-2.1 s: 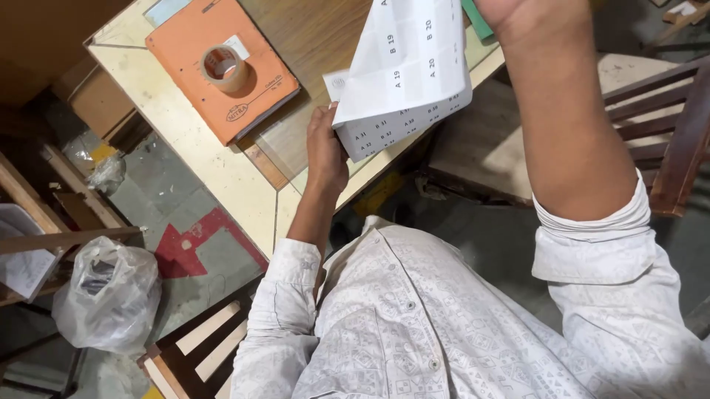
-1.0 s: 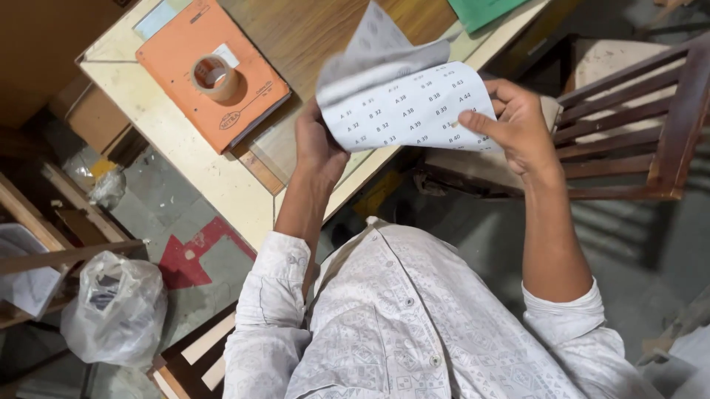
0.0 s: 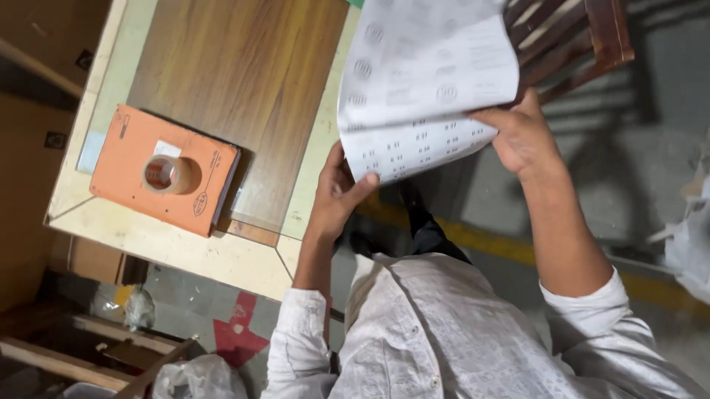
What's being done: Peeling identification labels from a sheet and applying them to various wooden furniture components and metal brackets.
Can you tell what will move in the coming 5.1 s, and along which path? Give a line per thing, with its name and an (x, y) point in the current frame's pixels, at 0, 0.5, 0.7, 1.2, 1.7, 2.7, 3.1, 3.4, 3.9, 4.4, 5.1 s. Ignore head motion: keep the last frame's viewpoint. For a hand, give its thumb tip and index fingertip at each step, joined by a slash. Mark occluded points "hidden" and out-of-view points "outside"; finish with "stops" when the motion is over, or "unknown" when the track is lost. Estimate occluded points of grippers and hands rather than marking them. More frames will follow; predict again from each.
white printed label sheets: (422, 116) (504, 170) (550, 172) (582, 136) (562, 76) outside outside outside outside outside outside
left hand: (377, 172)/(360, 133) (490, 158)/(492, 133) (543, 145)/(542, 128) (553, 99)/(560, 89) (519, 38)/(511, 49) outside outside outside outside outside outside
right hand: (471, 108)/(473, 83) (521, 158)/(526, 113) (561, 139)/(566, 123) outside outside outside outside outside outside outside outside

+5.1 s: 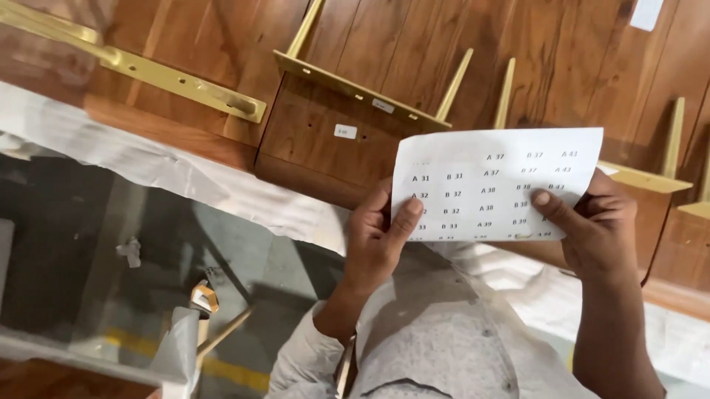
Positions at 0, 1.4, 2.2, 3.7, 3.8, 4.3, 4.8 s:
white printed label sheets: (494, 186) (153, 182) outside outside outside (26, 96) (54, 111)
gold metal two-pronged bracket: (183, 85) (183, 85) (177, 75) outside outside outside (164, 36)
small white label: hidden hidden hidden hidden hidden (73, 89) (220, 53)
left hand: (416, 205)/(423, 180) (76, 181)/(97, 182) outside outside/(2, 76) outside outside/(34, 101) outside/(34, 119)
right hand: (542, 200)/(546, 176) (404, 110)/(406, 97) (242, 67)/(243, 75) outside outside (59, 92)/(53, 79) (210, 52)/(216, 51)

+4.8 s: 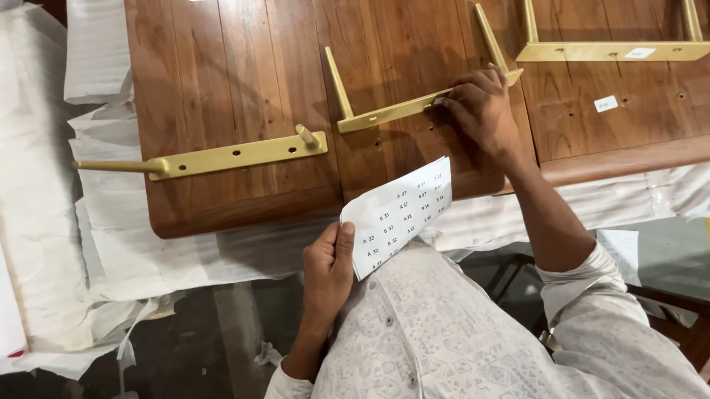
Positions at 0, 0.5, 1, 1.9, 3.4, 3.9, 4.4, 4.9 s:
white printed label sheets: (397, 217) (401, 218) (402, 218) (410, 225) (395, 181) (402, 203) (396, 205) (354, 220)
gold metal two-pronged bracket: (427, 104) (425, 101) (424, 102) (425, 95) (421, 86) stops
small white label: (440, 101) (438, 99) (439, 102) (439, 93) (439, 86) stops
small white label: hidden hidden hidden hidden hidden hidden (424, 179) (453, 126)
left hand: (351, 225)/(363, 238) (355, 222)/(363, 243) (355, 226)/(365, 247) (358, 232)/(366, 253) (377, 223)/(380, 210) (380, 230)/(385, 220) (387, 228)/(384, 213) (330, 249)/(325, 232)
right hand: (447, 103)/(454, 98) (450, 96)/(463, 87) (444, 98)/(447, 101) (444, 98)/(446, 76) (385, 224)/(369, 205) (409, 212)/(403, 201) (417, 190)/(412, 183) (460, 119)/(462, 118)

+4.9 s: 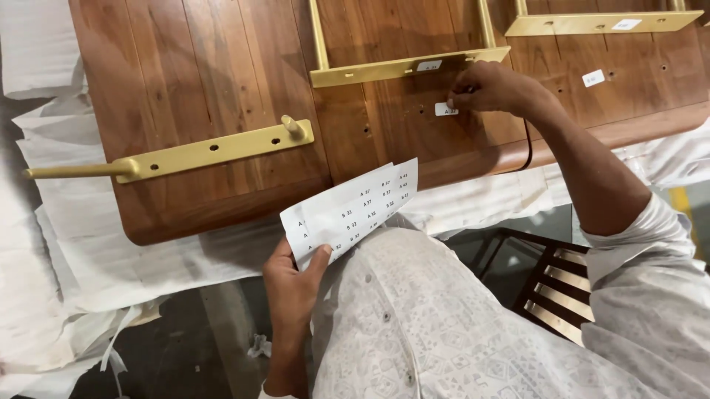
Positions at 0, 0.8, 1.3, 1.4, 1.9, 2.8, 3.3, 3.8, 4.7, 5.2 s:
white printed label sheets: (349, 213) (354, 207) (367, 203) (373, 202) (385, 193) (314, 227) (166, 263) (124, 281) (65, 285) (26, 286)
gold metal two-pronged bracket: (215, 151) (215, 151) (215, 151) (215, 151) (215, 151) (215, 151) (223, 126) (177, 117) stops
left hand: (328, 245)/(320, 228) (330, 241)/(322, 225) (342, 234)/(333, 221) (347, 238)/(340, 224) (342, 234)/(342, 219) (288, 269)/(281, 260) (135, 309)/(142, 290) (73, 327)/(88, 309) (13, 346)/(18, 321) outside
right hand: (450, 100)/(452, 99) (444, 101)/(457, 111) (461, 101)/(459, 106) (459, 104)/(461, 112) (437, 167)/(429, 152) (371, 182)/(383, 154) (295, 40)/(309, 59) (287, 59)/(297, 59) (216, 197)/(224, 160) (232, 194)/(246, 148)

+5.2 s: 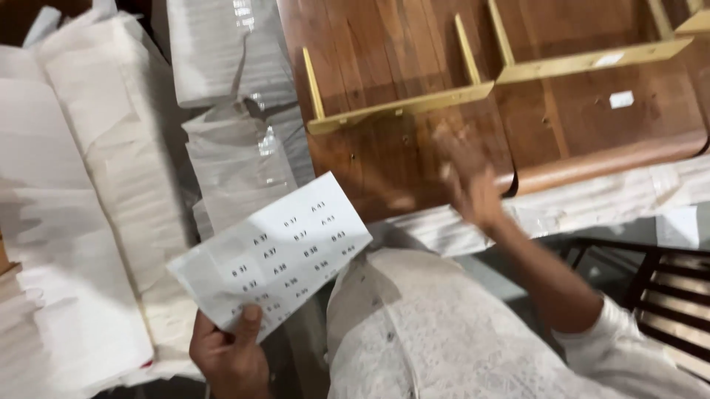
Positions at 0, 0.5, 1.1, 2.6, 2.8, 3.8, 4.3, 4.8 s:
white printed label sheets: (272, 257) (256, 270) (259, 265) (395, 209) (388, 211) (364, 219) (349, 220) (339, 216)
left hand: (255, 302)/(238, 283) (239, 319)/(217, 296) (246, 318)/(230, 300) (369, 261)/(364, 246) (384, 267)/(365, 240) (332, 266)/(332, 231) (323, 273)/(322, 239) (341, 277)/(348, 263)
right hand: (430, 176)/(429, 137) (372, 143)/(377, 82) (313, 174)/(309, 114) (468, 244)/(464, 242) (385, 264)/(372, 247) (351, 254)/(343, 235) (345, 255)/(340, 235) (337, 268)/(324, 247)

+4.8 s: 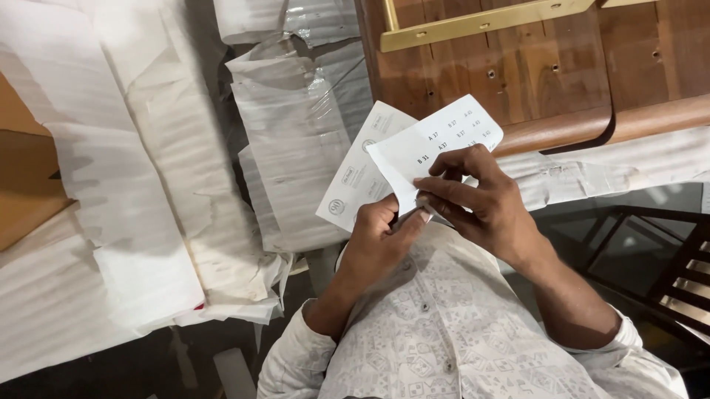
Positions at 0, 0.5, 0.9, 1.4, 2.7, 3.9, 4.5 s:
white printed label sheets: (430, 150) (411, 162) (371, 168) (370, 166) (340, 175) (418, 132) (410, 126)
small white label: hidden (533, 84) (517, 73) (509, 77) (514, 74) stops
left hand: (427, 216)/(431, 204) (401, 217)/(404, 212) (368, 220)/(369, 210) (364, 220)/(364, 206) (331, 229)/(333, 216) (404, 209)/(406, 195) (407, 209)/(367, 159)
right hand: (426, 206)/(418, 180) (532, 92)/(534, 86) (516, 72)/(525, 68) (521, 75)/(543, 45) (535, 64)/(522, 63) (419, 203)/(405, 178) (419, 201)/(402, 186)

